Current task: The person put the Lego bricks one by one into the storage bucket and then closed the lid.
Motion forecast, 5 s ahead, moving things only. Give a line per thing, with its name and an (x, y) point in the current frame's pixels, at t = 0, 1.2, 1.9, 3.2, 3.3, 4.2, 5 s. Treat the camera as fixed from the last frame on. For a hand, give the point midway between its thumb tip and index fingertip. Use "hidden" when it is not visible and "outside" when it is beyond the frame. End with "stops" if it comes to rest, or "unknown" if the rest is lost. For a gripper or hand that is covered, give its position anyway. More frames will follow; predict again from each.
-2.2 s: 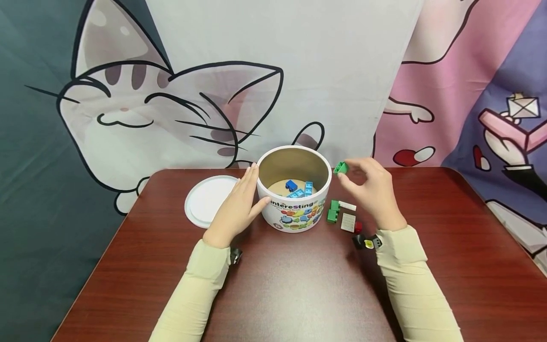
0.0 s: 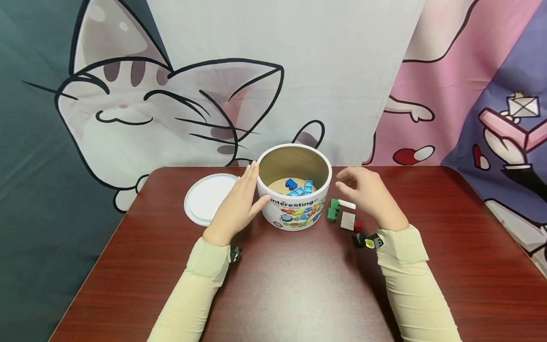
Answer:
small red Lego brick: (358, 226) (358, 223) (358, 226) (348, 202) (348, 198) (322, 167) hidden
right hand: (338, 183) (356, 227) (359, 230) (351, 207) (350, 202) (326, 169) (310, 160)

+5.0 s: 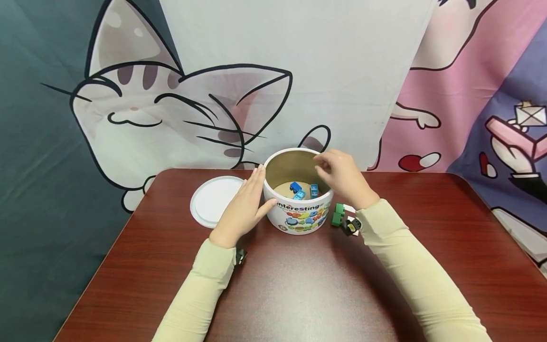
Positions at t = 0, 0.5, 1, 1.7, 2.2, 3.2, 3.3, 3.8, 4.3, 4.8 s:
white square Lego piece: (353, 225) (353, 225) (353, 225) (351, 227) (349, 226) (346, 213) (346, 210) (350, 196) (343, 183) (325, 173)
right hand: (316, 164) (334, 167) (346, 192) (350, 224) (349, 229) (348, 217) (347, 214) (351, 198) (342, 186) (324, 174)

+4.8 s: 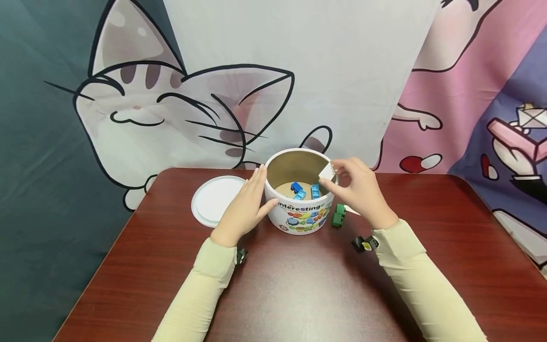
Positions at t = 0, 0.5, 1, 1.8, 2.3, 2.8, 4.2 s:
white square Lego piece: (327, 173) (309, 167) (308, 174) (307, 184) stops
narrow white Lego piece: (351, 210) (351, 210) (351, 210) (351, 210) (351, 210) (349, 207) (347, 193)
right hand: (326, 174) (307, 169) (310, 162) (345, 173) (349, 197) (349, 208) (352, 195)

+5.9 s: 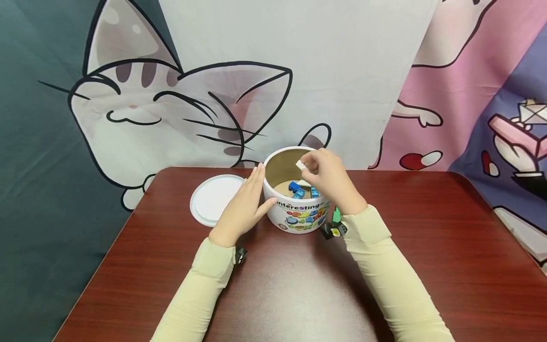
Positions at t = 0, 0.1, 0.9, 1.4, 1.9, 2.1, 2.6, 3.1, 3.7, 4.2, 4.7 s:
narrow white Lego piece: (301, 165) (296, 164) (287, 192) stops
green Lego brick: (338, 212) (338, 212) (338, 212) (338, 212) (339, 206) (340, 207) (340, 206) (341, 200) (343, 184) (348, 170) (338, 165)
right hand: (303, 167) (300, 165) (338, 163) (340, 193) (342, 208) (342, 209) (344, 208) (344, 201) (346, 189) (350, 173) (340, 169)

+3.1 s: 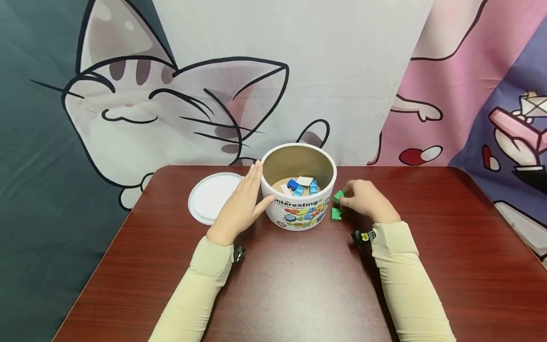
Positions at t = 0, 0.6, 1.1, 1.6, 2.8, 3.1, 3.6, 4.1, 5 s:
green Lego brick: (339, 197) (341, 181) (346, 167) (336, 162) hidden hidden hidden hidden hidden
right hand: (343, 198) (345, 186) (349, 170) (338, 166) (334, 163) (349, 167) (341, 203) (338, 216) (336, 215)

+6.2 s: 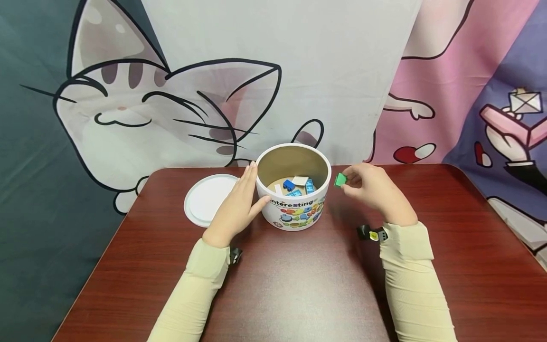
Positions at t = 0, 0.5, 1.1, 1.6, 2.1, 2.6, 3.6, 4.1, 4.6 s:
green Lego brick: (341, 181) (335, 164) (308, 168) hidden hidden hidden hidden hidden hidden
round white bucket lid: (211, 199) (211, 199) (211, 199) (211, 199) (211, 199) (211, 199) (215, 201) (209, 200) (196, 197)
right hand: (344, 184) (338, 167) (311, 168) (311, 169) (307, 172) (263, 210) (234, 205) (231, 212) (228, 215)

